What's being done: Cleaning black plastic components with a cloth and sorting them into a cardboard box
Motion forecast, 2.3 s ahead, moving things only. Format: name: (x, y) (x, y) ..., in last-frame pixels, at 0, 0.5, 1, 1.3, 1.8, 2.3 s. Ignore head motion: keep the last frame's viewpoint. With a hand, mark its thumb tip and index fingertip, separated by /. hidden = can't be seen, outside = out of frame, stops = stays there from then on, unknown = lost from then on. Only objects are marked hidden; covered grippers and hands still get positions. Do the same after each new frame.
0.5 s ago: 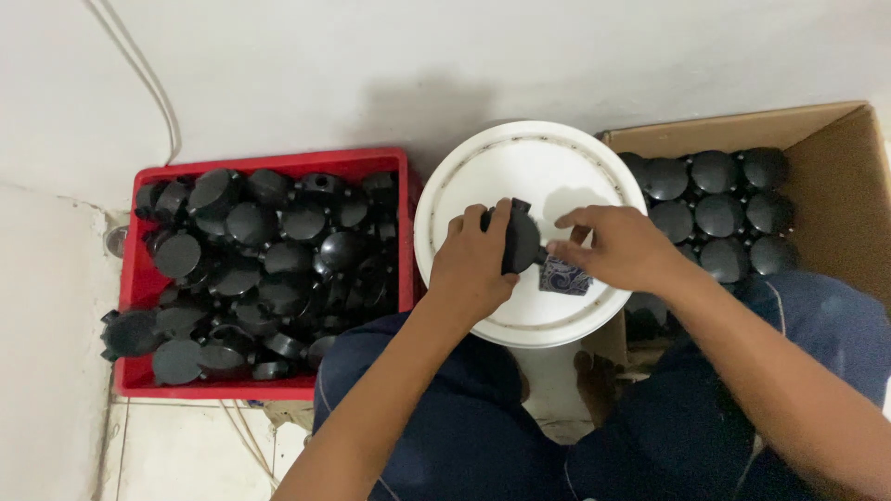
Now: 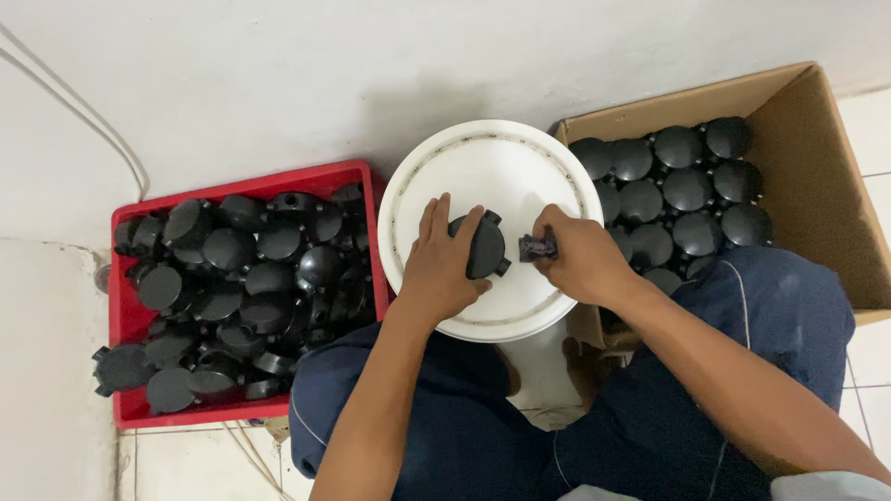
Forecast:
round black plastic component: (479, 245) (497, 235) stops
dark patterned cloth: (537, 248) (551, 210) (527, 252) (524, 229) (526, 233) (535, 220)
left hand: (483, 288)/(478, 211) (504, 275)/(491, 199) (505, 280)/(487, 206) (506, 280)/(488, 209) (525, 291)/(496, 200) (507, 271)/(495, 205)
right hand: (540, 261)/(539, 239) (552, 211)/(542, 200) (534, 251)/(512, 252) (526, 231)/(506, 231) (537, 236)/(508, 230) (541, 212)/(517, 216)

